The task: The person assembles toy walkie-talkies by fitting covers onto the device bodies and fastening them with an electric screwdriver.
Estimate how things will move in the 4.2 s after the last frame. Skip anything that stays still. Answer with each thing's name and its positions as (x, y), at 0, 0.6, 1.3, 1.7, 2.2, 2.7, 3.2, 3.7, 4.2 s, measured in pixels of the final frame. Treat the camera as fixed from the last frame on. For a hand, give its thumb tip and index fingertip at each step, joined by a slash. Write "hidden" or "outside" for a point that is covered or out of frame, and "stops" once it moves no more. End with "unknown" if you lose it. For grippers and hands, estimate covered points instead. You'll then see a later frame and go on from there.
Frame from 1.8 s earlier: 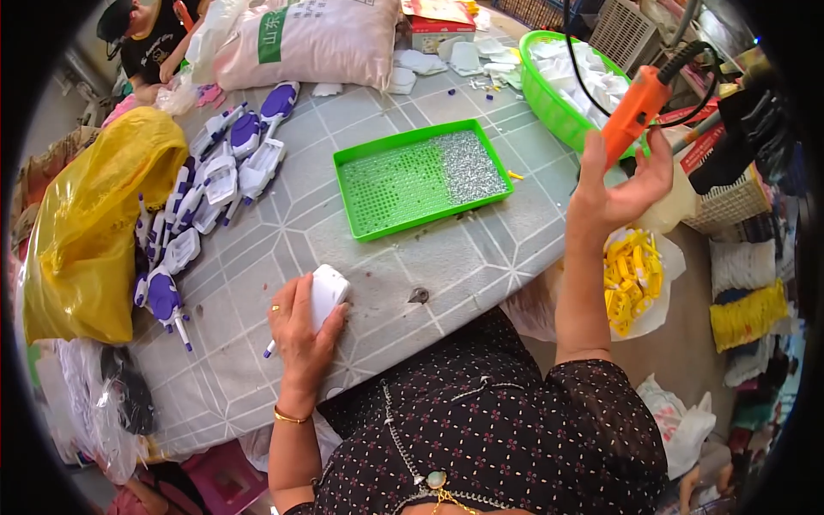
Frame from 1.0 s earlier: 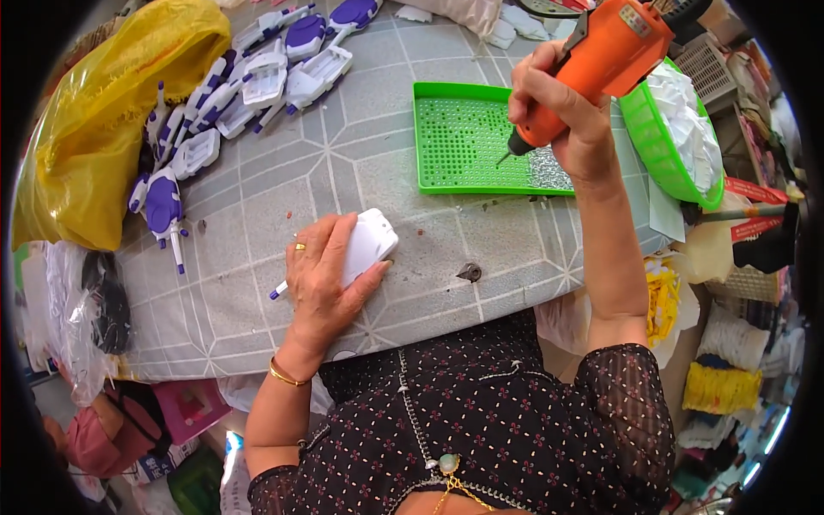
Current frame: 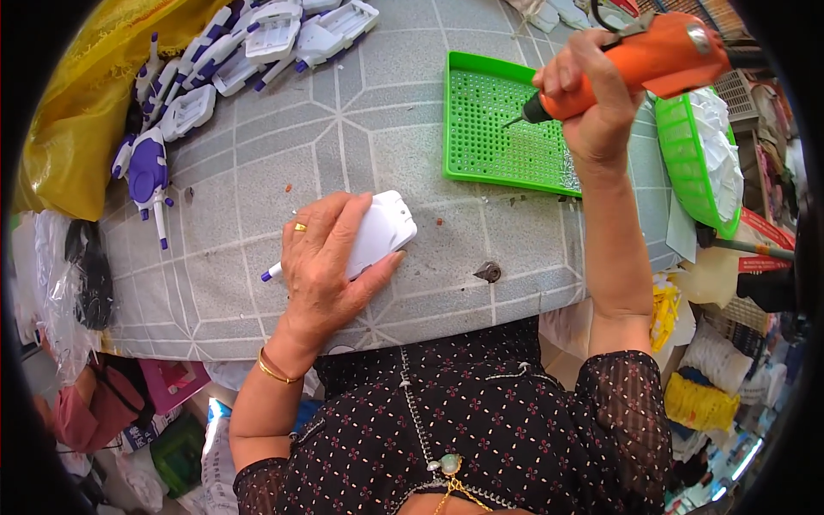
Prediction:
orange electric screwdriver: (631, 67) (615, 113) (601, 111) (587, 111) (576, 102) (597, 7) (650, 4) stops
white and purple toy walkie-talkie: (369, 234) (369, 236) (368, 234) (371, 232) (370, 230) (298, 261) (247, 359) hidden hidden
white and purple toy walkie-talkie: (333, 33) (333, 33) (333, 33) (333, 33) (333, 33) (333, 33) (336, 31) (232, 235) (329, 274)
left hand: (388, 257)/(365, 197) (392, 253)/(369, 198) (394, 256)/(372, 198) (395, 252)/(373, 196) (401, 253)/(375, 197) (330, 284)/(289, 231) (267, 351)/(249, 342) (253, 421)/(228, 329) (285, 279)/(325, 224)
right hand: (586, 43)/(585, 54) (536, 124)/(497, 115) (487, 120)/(485, 137) (453, 131)/(483, 152) (404, 157)/(450, 165) (536, 17)/outside (378, 30)/(364, 18) (287, 263)/(288, 223) (736, 448)/(713, 468)

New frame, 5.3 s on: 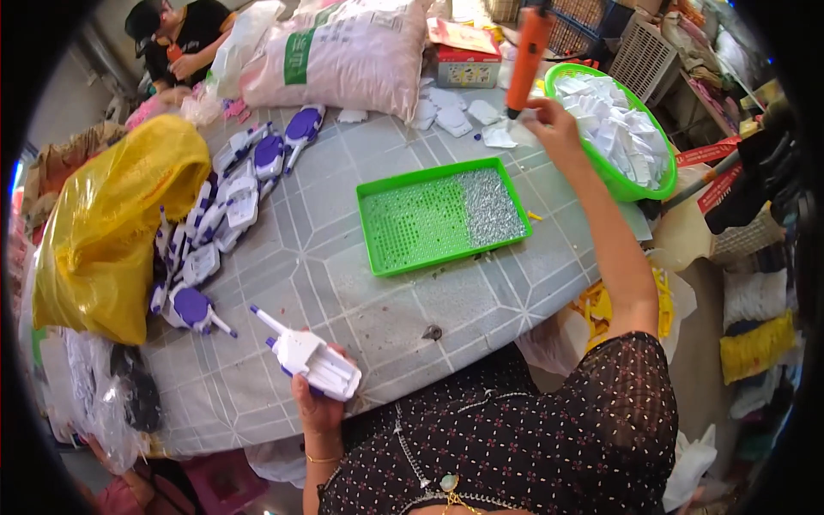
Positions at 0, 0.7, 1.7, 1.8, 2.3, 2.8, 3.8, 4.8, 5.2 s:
orange electric screwdriver: (529, 54) (529, 54) (529, 54) (529, 54) (529, 54) (529, 54) (529, 54) (513, 103) (507, 113)
white and purple toy walkie-talkie: (315, 363) (290, 375) (283, 376) (287, 374) (302, 369) (307, 362) (336, 337) (340, 325) (346, 321)
white plastic battery cover: (525, 131) (356, 334) (348, 354) (346, 356) (353, 353) (342, 351) (350, 325) (355, 322) (361, 319)
left hand: (295, 375)/(308, 330) (333, 377)/(304, 319) (332, 385)/(302, 319) (332, 385)/(303, 320) (343, 385)/(303, 322) (343, 377)/(297, 328) (361, 347)/(336, 314) (370, 342)/(339, 309) (370, 342)/(341, 307)
right hand: (529, 125)/(528, 109) (372, 348)/(364, 300) (377, 371)/(347, 333) (375, 375)/(342, 339) (381, 368)/(348, 334) (368, 368)/(335, 340) (519, 125)/(546, 109) (430, 165)/(438, 138) (411, 164)/(416, 143)

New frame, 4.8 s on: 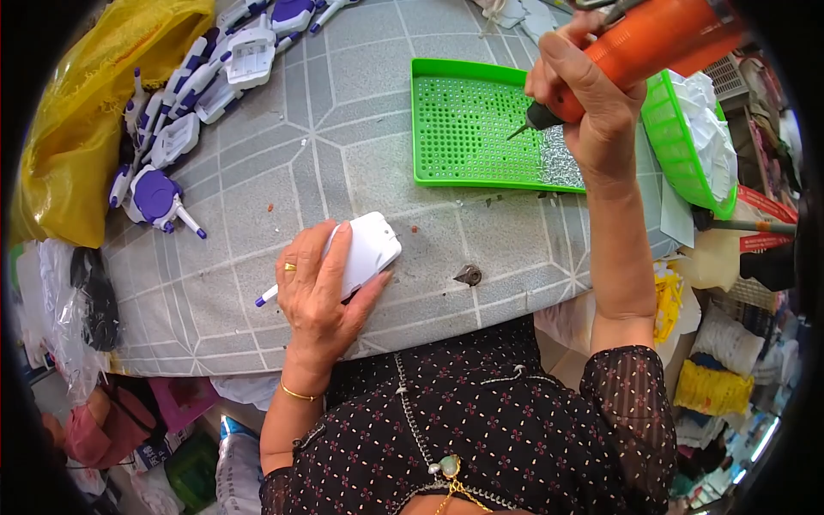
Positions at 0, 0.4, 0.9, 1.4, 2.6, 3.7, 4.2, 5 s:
orange electric screwdriver: (637, 49) (600, 49) (601, 57) (609, 93) (536, 122) (560, 150) (530, 115) (643, 93)
white and purple toy walkie-talkie: (353, 255) (361, 252) (364, 252) (361, 252) (361, 251) (362, 250) (360, 247) (217, 326)
white plastic battery cover: (368, 246) (376, 243) (379, 242) (377, 242) (378, 240) (379, 240) (380, 237) (231, 310)
left hand: (381, 275)/(349, 226) (381, 275)/(354, 223) (379, 275)/(354, 224) (381, 268)/(354, 224) (383, 266)/(355, 222) (386, 267)/(356, 223) (391, 264)/(358, 218) (250, 329)/(216, 307)
right hand: (568, 64)/(582, 38) (521, 53)/(530, 31) (519, 60)/(527, 37) (583, 96)/(561, 44) (429, 152)/(414, 93) (390, 200)/(414, 167) (360, 197)/(381, 148) (340, 159)/(272, 18)

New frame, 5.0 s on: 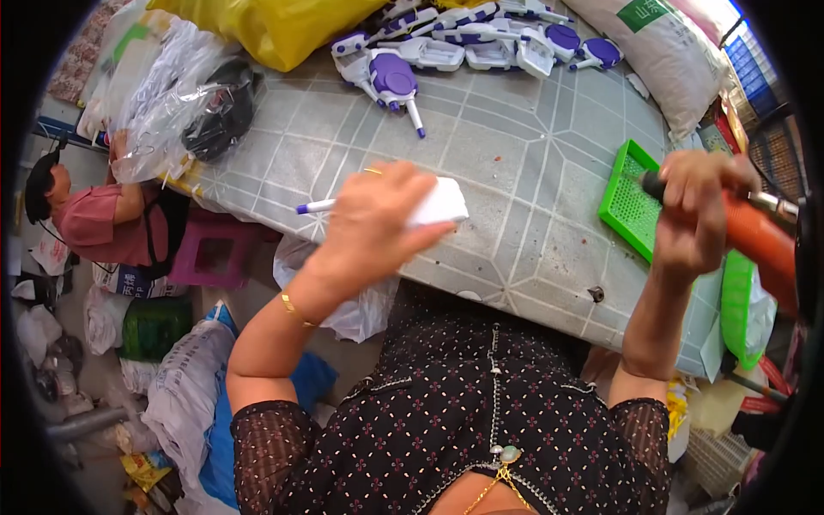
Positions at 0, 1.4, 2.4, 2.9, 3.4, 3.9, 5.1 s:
orange electric screwdriver: (744, 229) (778, 365) stops
white and purple toy walkie-talkie: (393, 77) (479, 237) (509, 210) (542, 226) (520, 223) (505, 218) (520, 223)
white plastic battery cover: hidden (732, 217) (709, 225) (638, 246) (548, 232) (542, 231) (521, 249)
left hand: (438, 227)/(427, 190) (395, 242)/(406, 217) (469, 176)/(518, 191) (507, 219)/(540, 199) (485, 210)/(519, 186) (455, 188)/(516, 181) (491, 202)/(536, 204)
right hand: (707, 186)/(721, 154) (511, 275)/(513, 261) (708, 218)/(709, 211) (654, 275)/(667, 246) (572, 237)/(579, 211) (550, 271)/(559, 238) (523, 290)/(529, 240)

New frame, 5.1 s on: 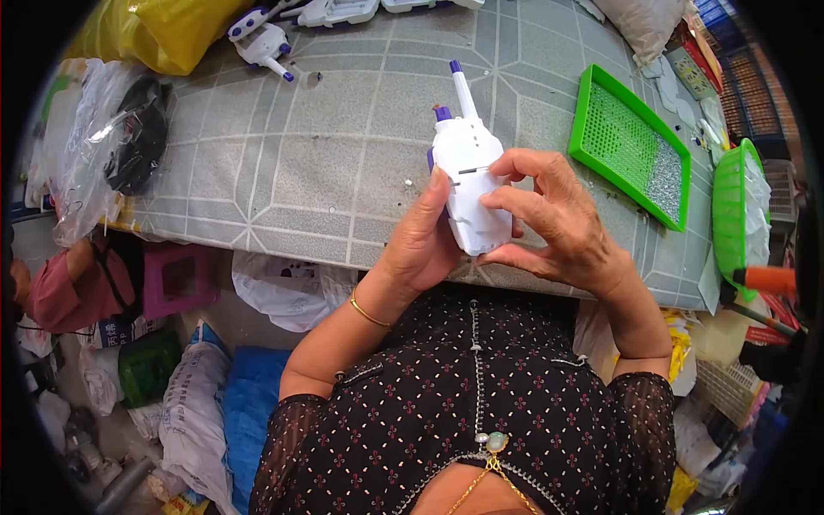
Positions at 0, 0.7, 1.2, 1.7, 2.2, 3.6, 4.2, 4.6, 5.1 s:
orange electric screwdriver: (770, 279) (770, 279) (780, 234) (784, 204) (768, 188) (733, 146) (693, 130) (684, 132) (680, 152)
white and purple toy walkie-talkie: (470, 183) (481, 168) (491, 176) (488, 173) (492, 176) (494, 178) stops
white plastic battery cover: (480, 210) (499, 173) (501, 174) (489, 170) (494, 173) (499, 179) (507, 178) stops
left hand: (430, 162)/(489, 152) (464, 217)/(468, 219) (506, 215)/(507, 144) (495, 201)/(499, 140) (500, 202)/(501, 141) (496, 205)/(501, 143) (503, 205)/(507, 143) stops
right hand: (492, 258)/(487, 200) (525, 211)/(524, 156) (530, 202)/(535, 163) (764, 187)/(775, 194) (719, 158)/(716, 140) (723, 119)/(715, 131) (677, 105)/(667, 133) (660, 103)/(654, 127) (650, 124)/(650, 148)

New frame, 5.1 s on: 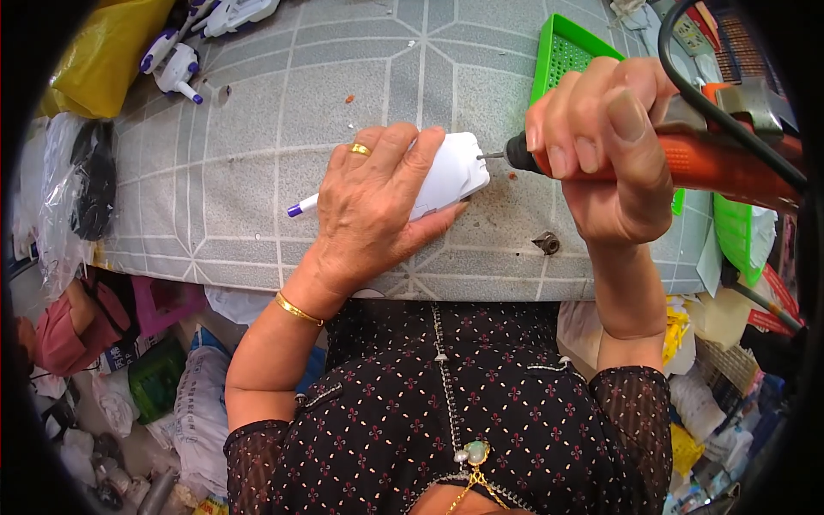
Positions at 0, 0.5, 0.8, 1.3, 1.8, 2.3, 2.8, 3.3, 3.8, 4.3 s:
orange electric screwdriver: (682, 154) (657, 102) (704, 124) (760, 91) stops
white and purple toy walkie-talkie: (431, 176) (431, 175) (424, 170) (209, 314) hidden hidden hidden hidden hidden hidden
white and purple toy walkie-talkie: (239, 12) (239, 12) (239, 12) (239, 12) (214, 37) (217, 237) (346, 173) (345, 177) (391, 211) (372, 220)
white plastic battery cover: (452, 169) (453, 168) (451, 164) (212, 300) hidden hidden hidden hidden hidden hidden
white plastic battery cover: hidden hidden hidden hidden hidden hidden hidden hidden (419, 234) (395, 247)
left hand: (443, 208)/(436, 132) (450, 210)/(441, 133) (453, 201)/(446, 129) (223, 322)/(216, 287) (284, 252)/(277, 251) (192, 281)/(221, 190) (288, 161)/(350, 123) (295, 162)/(354, 126) (340, 205)/(385, 153) (339, 216)/(386, 162)
right hand: (627, 102)/(628, 138) (556, 65)/(589, 101) (595, 104)/(612, 128) (662, 107)/(688, 84) (272, 30)/(263, 15) (286, 285)/(275, 257) (708, 106)/(702, 101) (717, 134)/(721, 114) (458, 212)/(446, 174) (428, 297)/(404, 214)

